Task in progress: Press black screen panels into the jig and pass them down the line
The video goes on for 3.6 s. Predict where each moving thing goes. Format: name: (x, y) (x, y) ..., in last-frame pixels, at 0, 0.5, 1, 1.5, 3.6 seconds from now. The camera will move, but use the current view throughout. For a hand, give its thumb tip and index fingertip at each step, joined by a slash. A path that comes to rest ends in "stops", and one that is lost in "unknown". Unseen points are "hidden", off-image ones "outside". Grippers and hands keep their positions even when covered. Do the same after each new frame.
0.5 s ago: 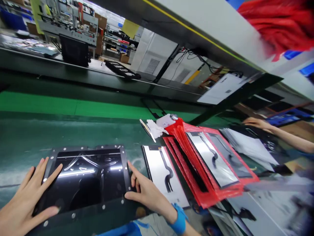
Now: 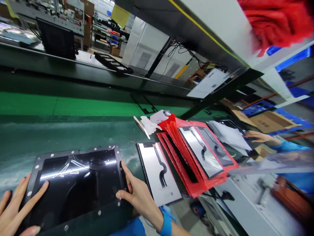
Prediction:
black screen panel with silver back: (76, 187) (77, 182) (82, 183) (88, 184) outside
right hand: (117, 194)/(122, 162) (125, 183)/(123, 166) (100, 159)/(86, 150) (95, 153)/(84, 151) unknown

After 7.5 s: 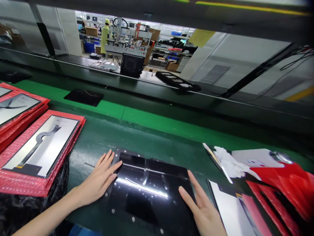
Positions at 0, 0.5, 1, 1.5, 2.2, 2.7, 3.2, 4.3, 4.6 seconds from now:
black screen panel with silver back: (151, 193) (152, 195) (148, 192) (143, 188) (143, 192) (139, 190) (142, 189) (153, 196) (160, 201)
left hand: (113, 175)/(122, 162) (116, 190)/(125, 166) (115, 189)/(124, 168) (122, 174)/(124, 154) (115, 189)/(119, 166) unknown
right hand: (180, 184)/(188, 170) (180, 184)/(189, 172) (187, 189)/(184, 180) (189, 187)/(176, 170) (193, 219)/(189, 192) (182, 235)/(190, 185) (188, 198)/(183, 179) (165, 165)/(155, 153) (167, 162)/(158, 151)

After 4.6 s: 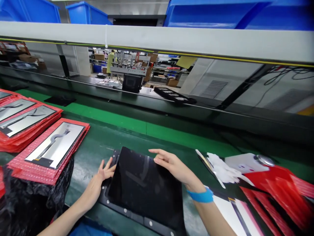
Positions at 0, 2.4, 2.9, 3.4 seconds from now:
thin black plastic frame: hidden (285, 143) (238, 139) (141, 169)
left hand: (103, 168)/(121, 174) (230, 147)/(225, 141) (173, 142)/(171, 134) (110, 170)/(120, 160)

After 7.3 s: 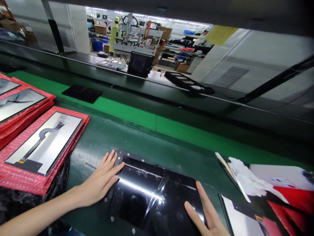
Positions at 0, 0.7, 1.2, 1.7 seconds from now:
black screen panel with silver back: (157, 200) (159, 201) (148, 203) (149, 194)
left hand: (115, 176)/(125, 162) (118, 197)/(129, 169) (116, 191)/(126, 171) (131, 185)/(131, 155)
right hand: (187, 200)/(198, 182) (187, 199)/(197, 187) (196, 203)/(189, 191) (198, 201)/(183, 181)

